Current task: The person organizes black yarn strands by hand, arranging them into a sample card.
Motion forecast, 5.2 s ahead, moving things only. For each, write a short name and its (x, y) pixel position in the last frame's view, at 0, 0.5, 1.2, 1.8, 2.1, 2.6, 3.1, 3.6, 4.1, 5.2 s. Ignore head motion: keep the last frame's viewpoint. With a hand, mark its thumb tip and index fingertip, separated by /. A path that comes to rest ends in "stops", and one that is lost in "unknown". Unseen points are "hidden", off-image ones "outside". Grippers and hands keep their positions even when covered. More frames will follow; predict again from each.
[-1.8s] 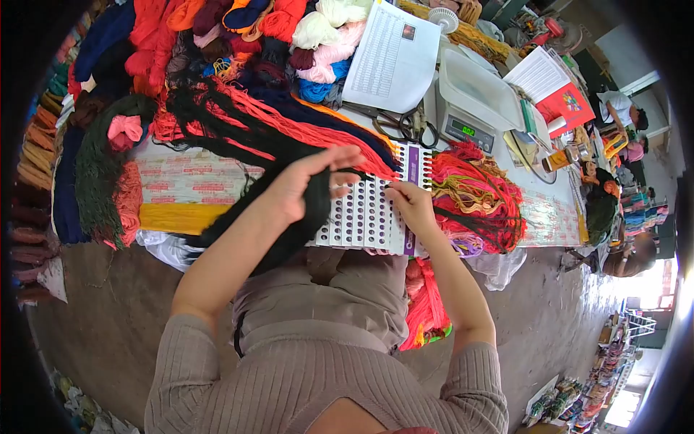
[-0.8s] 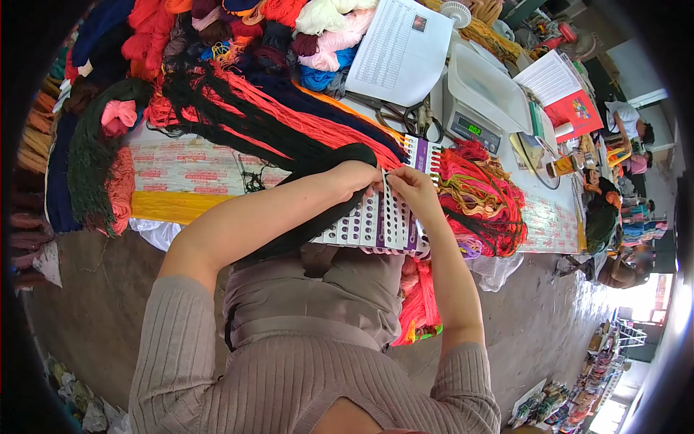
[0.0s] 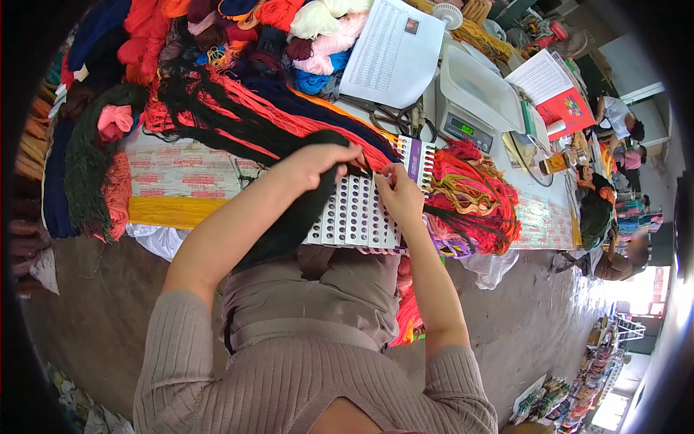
large black yarn bundle: (312, 197) (334, 167) (292, 171) (319, 180) (322, 184) (209, 159) (285, 187) (256, 186) (262, 184) (256, 190)
small bunch of black yarn strands: (439, 213) (432, 225) (372, 175) (369, 176) (371, 175) (316, 160) hidden hidden hidden hidden
left hand: (359, 149)/(357, 161) (381, 173)/(373, 176) (339, 141)/(342, 126) (355, 172)/(351, 165) (352, 175)/(348, 175) (234, 79)/(233, 78) (340, 172)/(356, 175) (299, 156)/(330, 170) (301, 160)/(329, 185) (294, 160)/(326, 174)
right hand: (378, 179)/(388, 174) (386, 180)/(390, 169) (394, 182)/(400, 181) (373, 185)/(385, 177) (376, 186)/(387, 178) (375, 186)/(385, 179) (339, 197)/(338, 194) (362, 201)/(352, 208) (373, 212)/(360, 224) (355, 203)/(346, 217)

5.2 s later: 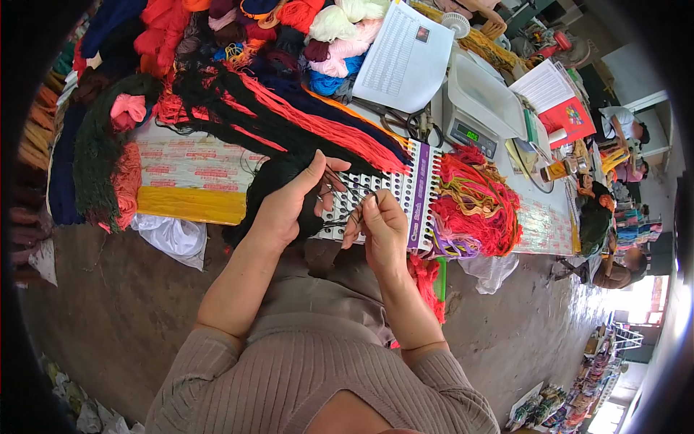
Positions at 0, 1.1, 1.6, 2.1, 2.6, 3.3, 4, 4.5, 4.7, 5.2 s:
large black yarn bundle: (280, 179) (277, 180) (283, 186) (254, 205) (162, 193) (357, 209) (342, 159) (333, 199) (336, 190) (347, 192)
small bunch of black yarn strands: (352, 201) (356, 198) (356, 195) (426, 225) (524, 279) (460, 227) (455, 225) (454, 223) (450, 220) (447, 214)
left hand: (319, 153)/(347, 168) (320, 157)/(353, 179) (330, 166)/(356, 178) (205, 131)/(202, 148) (109, 121)/(126, 94) (402, 174)/(400, 185) (386, 178)/(375, 180) (390, 150)/(388, 164) (390, 147)/(399, 150) (388, 143)/(392, 157)
right hand: (372, 197)/(363, 210) (381, 193)/(369, 196) (357, 199)/(350, 201) (520, 232)/(507, 221) (593, 256)/(589, 252) (410, 182)/(409, 182) (403, 182)/(409, 177) (402, 183)/(409, 176) (409, 183)/(414, 175) (400, 187)/(404, 177)

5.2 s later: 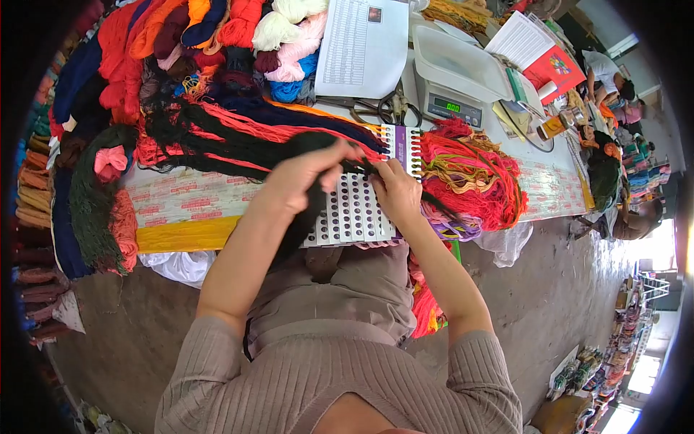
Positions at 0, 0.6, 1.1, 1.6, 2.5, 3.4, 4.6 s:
large black yarn bundle: (308, 201) (316, 176) (321, 180) (279, 160) (264, 208) (246, 203) (240, 201)
small bunch of black yarn strands: (428, 200) (381, 169) (370, 174) (343, 165) hidden hidden hidden
left hand: (339, 140)/(349, 154) (357, 169)/(364, 141) (355, 179)/(352, 175) (313, 149)/(312, 146) (312, 183)/(341, 188) (279, 170)/(312, 177) (265, 167)/(296, 179)
right hand: (377, 179)/(379, 168) (393, 174)/(401, 169) (374, 180)/(386, 164) (375, 180)/(385, 169) (323, 212)/(321, 208) (347, 209)/(341, 217) (345, 212)/(338, 220)

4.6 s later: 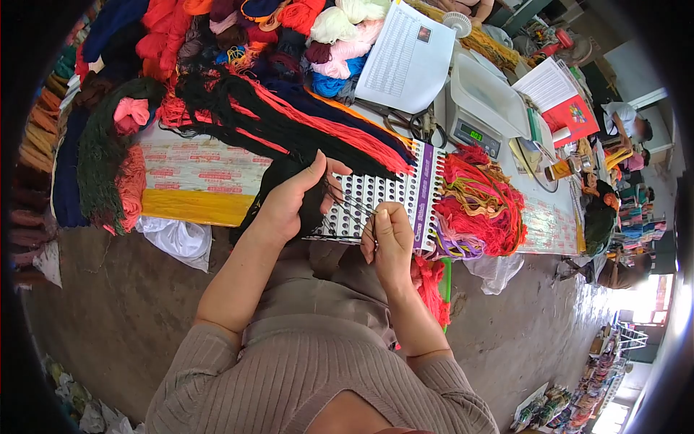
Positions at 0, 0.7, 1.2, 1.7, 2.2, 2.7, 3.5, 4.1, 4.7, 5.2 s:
large black yarn bundle: (284, 179) (297, 205) (281, 179) (280, 178) (287, 179) (283, 182) (231, 211) (150, 208) (358, 219) (350, 212)
small bunch of black yarn strands: (352, 212) (377, 197) (350, 193) (359, 199) (377, 193) (352, 191) (409, 229) (538, 286) (478, 230) (479, 232)
left hand: (319, 152)/(345, 170) (306, 154)/(343, 184) (326, 165)/(350, 176) (320, 158)/(346, 167) (314, 158)/(346, 189) (335, 168)/(362, 173) (162, 143)/(166, 148) (91, 154)/(111, 125) (414, 169)/(414, 178) (414, 187)/(413, 192)
right hand: (383, 210)/(374, 217) (428, 187)/(416, 189) (350, 201)/(347, 201) (374, 198)/(362, 207) (418, 190)/(406, 193) (345, 193)/(342, 194) (547, 239)/(539, 234) (617, 265)/(616, 258) (425, 186)/(422, 185) (424, 186)/(424, 187)

